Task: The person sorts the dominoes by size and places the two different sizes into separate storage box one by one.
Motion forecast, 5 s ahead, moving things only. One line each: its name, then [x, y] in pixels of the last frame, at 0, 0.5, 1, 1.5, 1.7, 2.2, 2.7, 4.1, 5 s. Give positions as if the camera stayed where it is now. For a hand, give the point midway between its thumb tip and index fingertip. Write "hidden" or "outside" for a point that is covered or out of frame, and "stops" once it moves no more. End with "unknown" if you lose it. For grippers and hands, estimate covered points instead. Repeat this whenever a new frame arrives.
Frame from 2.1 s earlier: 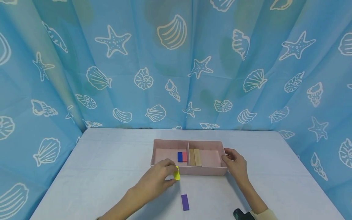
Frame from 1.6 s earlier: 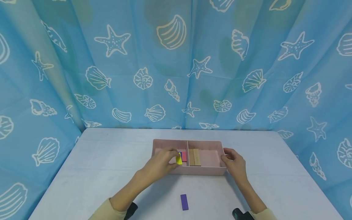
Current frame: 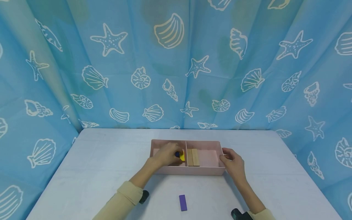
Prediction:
left hand: [186, 155] [187, 155] [187, 155] [187, 156] [187, 155] [188, 153] [189, 153] [189, 206] [187, 205]

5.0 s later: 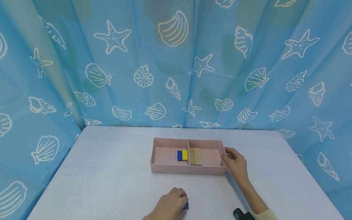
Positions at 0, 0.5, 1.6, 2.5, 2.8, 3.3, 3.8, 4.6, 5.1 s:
purple domino: [185, 202] [186, 202] [186, 203] [187, 197] [186, 188] [182, 168] [178, 156] stops
left hand: [189, 204] [188, 203] [189, 204] [189, 198] [190, 188] [185, 169] [183, 157] [184, 153] [184, 153]

